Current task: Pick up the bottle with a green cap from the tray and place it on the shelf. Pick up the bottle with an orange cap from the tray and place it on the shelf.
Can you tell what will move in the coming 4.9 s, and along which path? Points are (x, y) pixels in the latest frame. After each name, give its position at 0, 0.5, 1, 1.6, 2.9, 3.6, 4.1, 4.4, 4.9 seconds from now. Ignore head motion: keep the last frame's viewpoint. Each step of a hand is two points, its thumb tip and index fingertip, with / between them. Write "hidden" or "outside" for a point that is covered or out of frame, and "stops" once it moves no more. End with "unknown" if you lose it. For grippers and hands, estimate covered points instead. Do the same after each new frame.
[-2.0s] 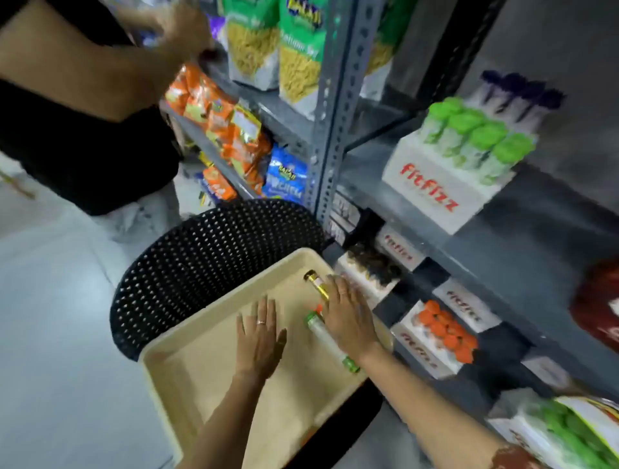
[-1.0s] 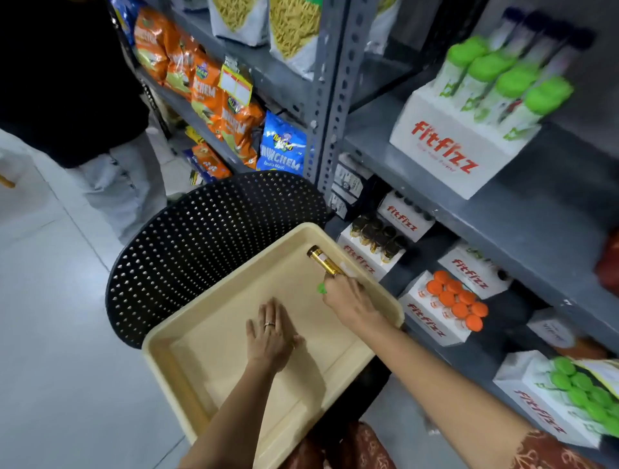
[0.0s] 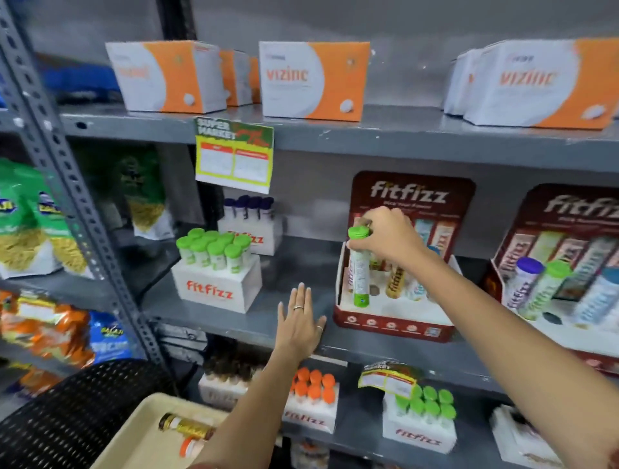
white tube bottle with green cap: (360, 267) (382, 266) (381, 263) (377, 266) hidden hidden hidden (377, 269) (377, 269)
white tube bottle with orange cap: (205, 452) (205, 452) (205, 452) (205, 452) (205, 452) (205, 463) (187, 420) (235, 339) (364, 270)
left hand: (322, 312)/(305, 285) (332, 319)/(314, 298) (333, 320)/(315, 298) (332, 319)/(315, 298) outside/(133, 468) outside outside (213, 387)/(198, 358) (331, 323)/(309, 293)
right hand: (347, 242)/(357, 232) (370, 241)/(379, 239) (380, 245)/(378, 227) (386, 257)/(368, 238) (181, 418)/(177, 414) outside (165, 415)/(178, 404) (216, 326)/(228, 320) (347, 239)/(357, 246)

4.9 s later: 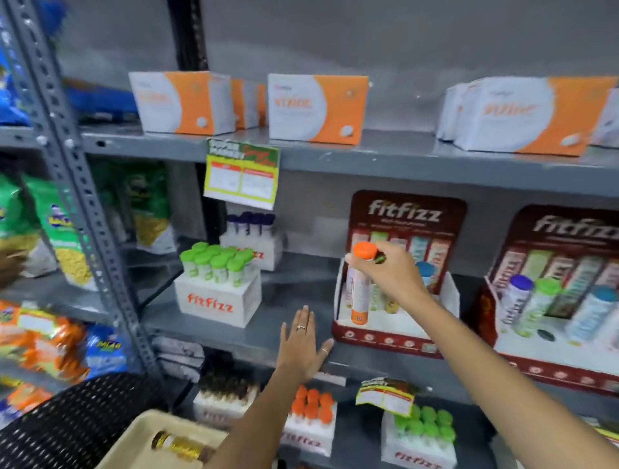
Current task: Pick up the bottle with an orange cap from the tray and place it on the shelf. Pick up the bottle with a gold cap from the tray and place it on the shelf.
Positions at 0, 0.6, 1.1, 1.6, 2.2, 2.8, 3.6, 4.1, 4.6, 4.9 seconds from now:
white tube bottle with orange cap: (362, 283) (418, 283) (431, 287) (443, 286) (440, 288) stops
gold tube bottle with dark gold cap: (184, 447) (184, 447) (184, 447) (184, 447) (184, 447) (184, 447) (184, 447) (184, 447) (184, 457) (193, 430)
left hand: (330, 337)/(309, 308) (350, 343)/(321, 316) (351, 342)/(323, 315) (351, 343)/(323, 315) (352, 343)/(324, 315) (346, 341)/(324, 314) outside outside outside outside
right hand: (346, 253)/(355, 260) (416, 261)/(414, 256) (435, 269)/(432, 256) (455, 270)/(437, 255) (445, 270)/(428, 243) (427, 278)/(414, 247) (209, 390)/(197, 385) (191, 457)/(185, 441) outside (193, 446)/(202, 424)

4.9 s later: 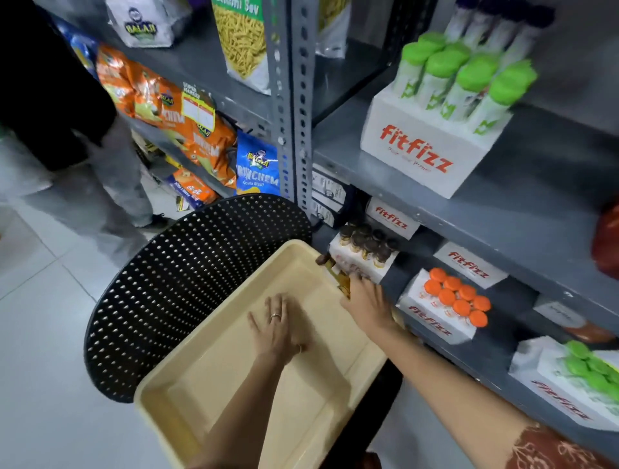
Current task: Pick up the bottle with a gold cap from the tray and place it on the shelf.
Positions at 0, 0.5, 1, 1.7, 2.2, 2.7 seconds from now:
gold tube bottle with dark gold cap: (339, 277) (534, 239) outside outside outside outside
left hand: (309, 340)/(281, 292) (444, 278)/(436, 231) outside outside outside outside
right hand: (345, 296)/(353, 278) (538, 248)/(547, 241) outside outside unknown

